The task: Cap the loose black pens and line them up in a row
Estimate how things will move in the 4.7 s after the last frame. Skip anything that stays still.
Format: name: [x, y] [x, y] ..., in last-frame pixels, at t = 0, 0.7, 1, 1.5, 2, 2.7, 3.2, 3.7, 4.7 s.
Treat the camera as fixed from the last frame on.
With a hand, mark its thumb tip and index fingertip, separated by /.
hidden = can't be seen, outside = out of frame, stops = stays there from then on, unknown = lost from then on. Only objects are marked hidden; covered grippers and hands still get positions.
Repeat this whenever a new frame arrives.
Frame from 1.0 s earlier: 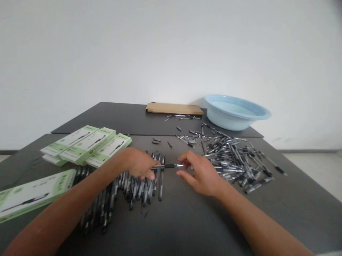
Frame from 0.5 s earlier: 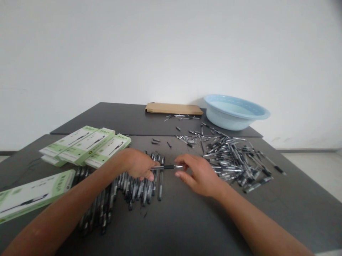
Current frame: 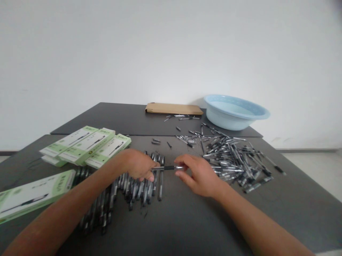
right hand: [177, 174]/[176, 167] [178, 173]/[179, 169] [177, 175]/[177, 168] [178, 172]/[178, 169] [177, 172]/[177, 171] [177, 174]/[179, 177] [176, 175]/[177, 173] [207, 148]/[208, 149] [213, 159]/[212, 158]

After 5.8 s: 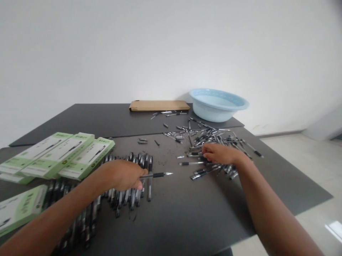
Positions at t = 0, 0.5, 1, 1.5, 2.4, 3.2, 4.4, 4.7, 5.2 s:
left hand: [138, 186]/[146, 176] [138, 186]/[146, 176] [138, 186]/[146, 176] [139, 186]/[146, 176] [137, 186]/[145, 176] [138, 187]/[146, 176] [138, 189]/[146, 182] stops
right hand: [206, 155]/[205, 156] [207, 145]/[206, 145] [205, 141]/[205, 136] [211, 139]/[209, 139] [213, 139]/[208, 137] [204, 140]/[201, 140] [206, 135]/[204, 133] [211, 133]/[206, 130] [190, 135]/[188, 134]

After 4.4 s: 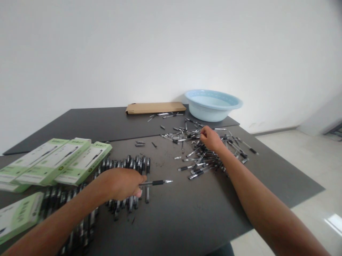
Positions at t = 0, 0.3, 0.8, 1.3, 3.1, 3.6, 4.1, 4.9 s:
black gel pen: [152, 183] [152, 183] [152, 182] [151, 180] hidden hidden [146, 170] [146, 169]
right hand: [202, 136]/[200, 133] [207, 133]/[202, 130] [186, 135]/[185, 135] [178, 138]/[176, 138] [173, 164]/[171, 160] [169, 168]/[166, 165] [166, 168]/[165, 166] [165, 172]/[164, 164]

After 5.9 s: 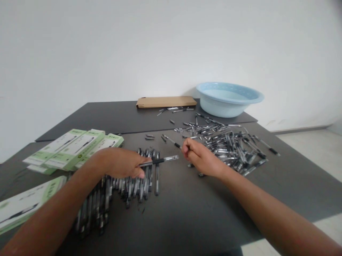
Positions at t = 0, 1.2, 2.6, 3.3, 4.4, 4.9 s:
black pen cap clip: hidden [183, 145] [162, 168] hidden [176, 154] [173, 153]
right hand: [188, 153]/[185, 154] [187, 142]/[181, 147] [174, 163]/[170, 163] [174, 163]/[169, 162] [182, 151]/[180, 152] [180, 155]/[176, 151]

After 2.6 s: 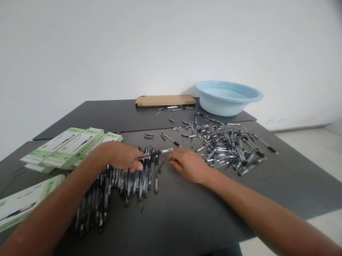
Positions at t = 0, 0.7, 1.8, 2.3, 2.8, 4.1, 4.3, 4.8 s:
black pen cap clip: [161, 166] hidden [175, 152] [172, 151] [174, 151] [177, 145] [180, 143] [180, 143]
right hand: [174, 162]/[170, 161] [174, 161]/[168, 160] [181, 149]/[179, 150] [179, 153]/[175, 149] [178, 153]/[176, 151] [179, 148]/[177, 147] [182, 144]/[180, 143] [181, 148]/[184, 146]

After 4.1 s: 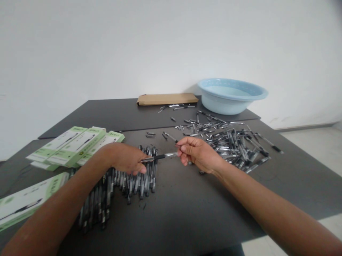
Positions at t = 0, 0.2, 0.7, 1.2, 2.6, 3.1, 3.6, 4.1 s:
black pen cap clip: [178, 144] [181, 141] [181, 142] [175, 152] [179, 156] [178, 158] stops
right hand: [181, 147]/[178, 146] [184, 143]/[182, 142] [183, 147]/[185, 145] [180, 157]/[181, 156] [179, 162]/[180, 158] [178, 164]/[179, 159] [176, 164]/[175, 157] [182, 155]/[170, 156]

